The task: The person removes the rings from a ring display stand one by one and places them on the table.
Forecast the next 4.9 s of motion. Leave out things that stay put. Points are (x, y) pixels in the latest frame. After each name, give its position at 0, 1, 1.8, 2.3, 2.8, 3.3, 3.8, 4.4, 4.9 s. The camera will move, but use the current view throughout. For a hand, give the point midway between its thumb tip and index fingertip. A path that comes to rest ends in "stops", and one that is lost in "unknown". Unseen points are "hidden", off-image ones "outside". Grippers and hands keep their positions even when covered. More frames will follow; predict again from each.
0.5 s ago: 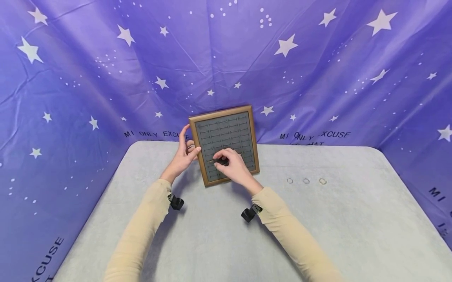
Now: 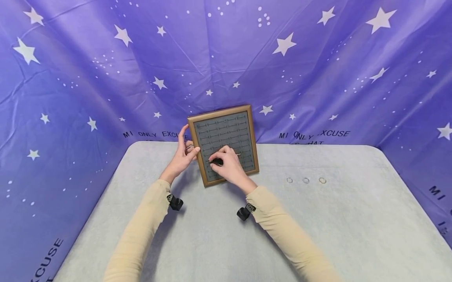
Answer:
thin metal ring: (210, 162) (211, 163) (218, 161) (227, 163) (234, 164) (247, 167) (261, 171) (282, 183) (291, 187)
right hand: (213, 163) (214, 165) (222, 160) (230, 165) (238, 167) (251, 168) (265, 173) (287, 184) (296, 189)

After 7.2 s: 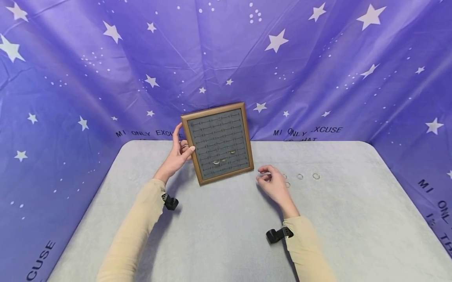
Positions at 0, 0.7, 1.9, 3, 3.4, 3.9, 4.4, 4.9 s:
gold ring: (233, 152) (233, 152) (232, 154) (234, 157) (235, 158) (240, 160) (249, 164) (258, 168)
right hand: (261, 176) (244, 168) (235, 155) (238, 158) (240, 159) (244, 162) (252, 165) (263, 169)

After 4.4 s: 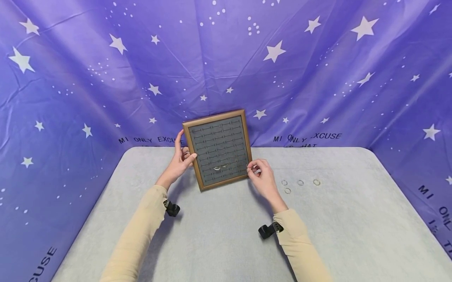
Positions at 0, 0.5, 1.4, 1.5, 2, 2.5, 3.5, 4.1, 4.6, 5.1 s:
gold ring: (249, 169) (258, 173) (274, 177) (275, 177) (286, 182) (297, 186) (302, 189) stops
right hand: (252, 170) (263, 174) (279, 178) (280, 179) (291, 182) (302, 187) (308, 192) (308, 193) (305, 186) (286, 183)

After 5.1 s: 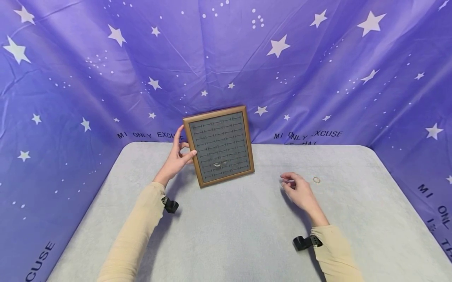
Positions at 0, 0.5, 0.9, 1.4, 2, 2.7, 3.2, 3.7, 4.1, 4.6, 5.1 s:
wide silver ring: (217, 164) (217, 164) (217, 164) (217, 164) (217, 164) (217, 166) (217, 168) (222, 171) (229, 171) (242, 173) (256, 175)
right hand: (287, 181) (268, 177) (255, 174) (238, 171) (224, 169) (219, 170) (220, 171) (224, 173) (232, 173) (245, 176) (259, 177)

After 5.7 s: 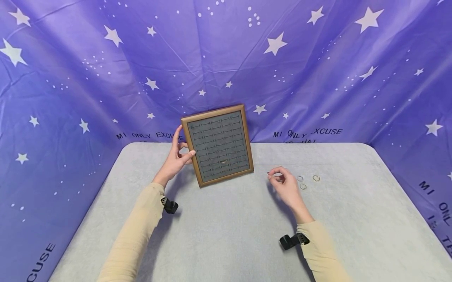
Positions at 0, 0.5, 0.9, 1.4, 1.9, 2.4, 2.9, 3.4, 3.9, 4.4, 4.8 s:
wide silver ring: (268, 175) (285, 175) (298, 178) (313, 180) (317, 184) stops
right hand: (273, 177) (289, 178) (302, 180) (317, 182) (323, 184) (325, 187) (326, 189) (322, 185) (306, 181) (288, 176) (272, 176)

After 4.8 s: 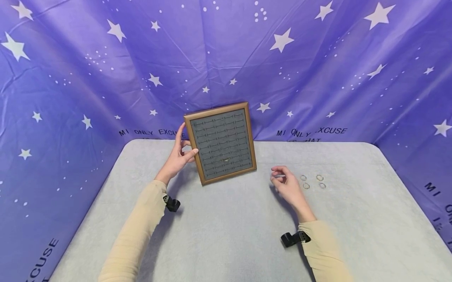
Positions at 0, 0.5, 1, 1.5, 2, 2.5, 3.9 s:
small gold ring: (226, 161) (226, 161) (226, 161) (226, 161) (226, 161) (229, 164) (249, 173)
right hand: (275, 175) (260, 173) (248, 168) (233, 164) (229, 165) (233, 167) (252, 175)

